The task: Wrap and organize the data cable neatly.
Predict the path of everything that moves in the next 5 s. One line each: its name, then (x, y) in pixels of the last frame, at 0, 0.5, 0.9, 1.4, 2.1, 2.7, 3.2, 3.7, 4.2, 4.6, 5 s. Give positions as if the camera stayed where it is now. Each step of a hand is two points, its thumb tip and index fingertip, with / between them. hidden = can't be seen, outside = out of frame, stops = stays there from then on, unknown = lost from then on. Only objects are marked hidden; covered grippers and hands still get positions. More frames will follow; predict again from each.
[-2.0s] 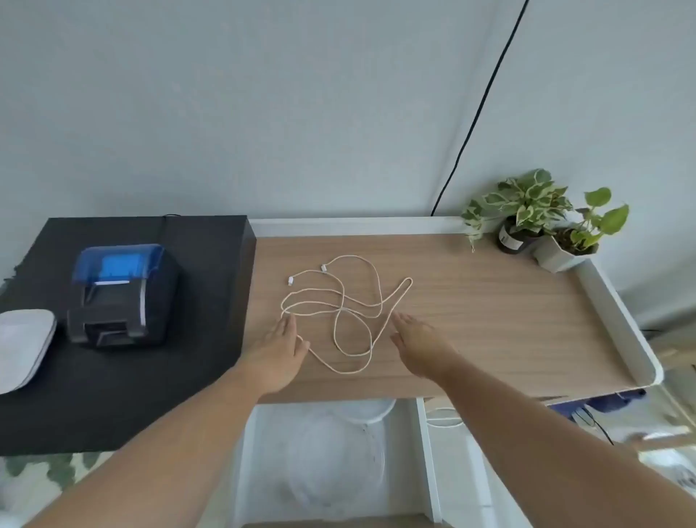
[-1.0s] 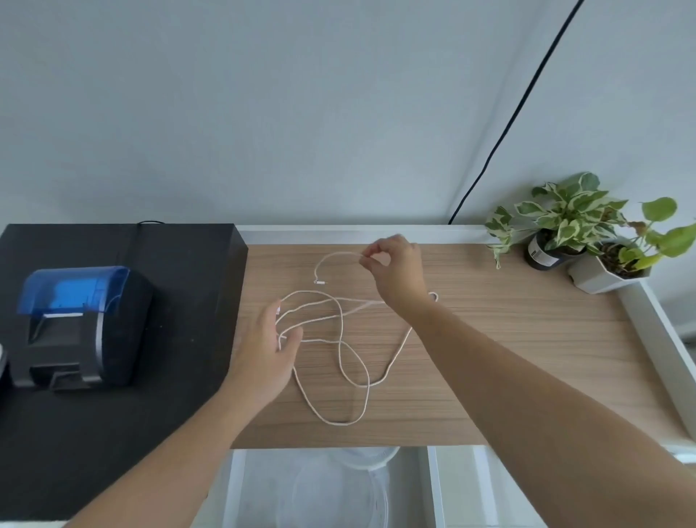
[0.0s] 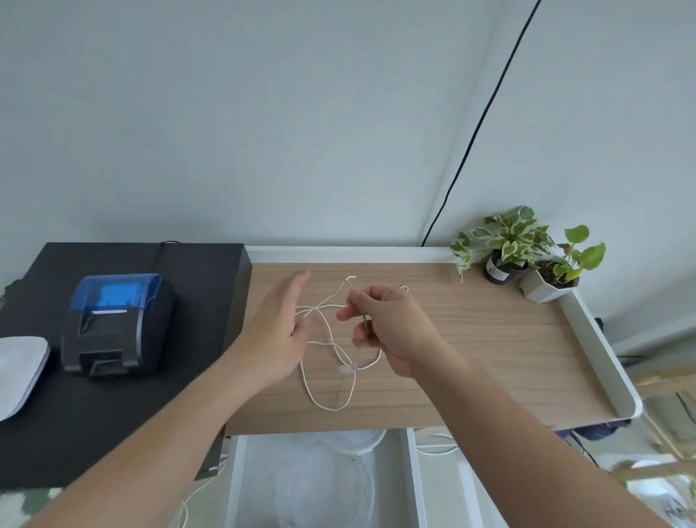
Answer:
white data cable: (335, 343) (344, 367) (369, 367) (356, 291) (374, 266) (380, 229) (370, 267) (376, 286) (380, 354) (390, 248) (398, 305)
left hand: (306, 314)/(307, 266) (340, 297)/(336, 325) (368, 331)/(358, 353) (349, 292)/(342, 324) (376, 305)/(358, 343) (381, 328)/(361, 365) (352, 275)/(361, 309) (346, 284)/(337, 332) (351, 261)/(305, 305) (393, 329)/(360, 376) (328, 247)/(359, 295)
right hand: (352, 293)/(348, 306) (396, 301)/(396, 316) (339, 264)/(338, 286) (383, 191)/(364, 193) (376, 172)/(358, 174) (385, 160)/(360, 163) (392, 265)/(354, 294) (394, 288)/(350, 307) (380, 324)/(352, 366) (378, 248)/(357, 234) (397, 303)/(380, 317)

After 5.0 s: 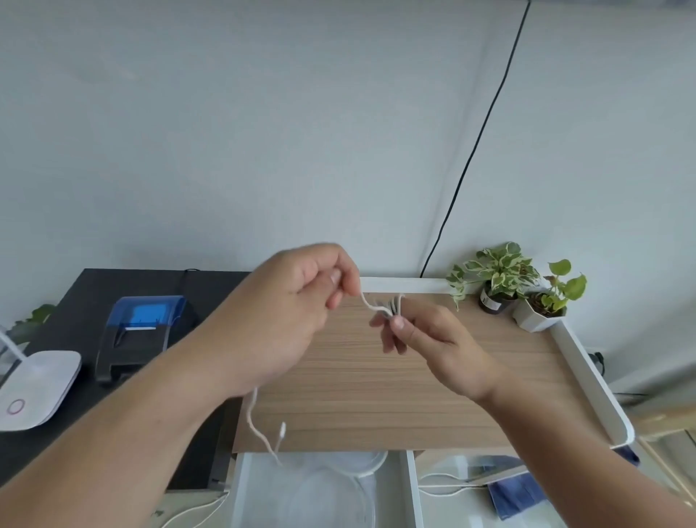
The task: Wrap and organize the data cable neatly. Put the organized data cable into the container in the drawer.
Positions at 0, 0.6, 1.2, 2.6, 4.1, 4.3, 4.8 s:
white data cable: (389, 309) (391, 286) (400, 290) (391, 390) (327, 517) (328, 507) (328, 503)
left hand: (337, 265)/(359, 299) (394, 314)/(371, 360) (395, 336)/(349, 370) (391, 334)/(360, 366) (307, 513)/(316, 527) (301, 503)/(308, 505) (301, 509)/(303, 491)
right hand: (391, 315)/(377, 329) (392, 279)/(368, 296) (401, 285)/(386, 305) (395, 356)/(357, 378) outside (339, 524)/(335, 523) (363, 502)/(355, 510)

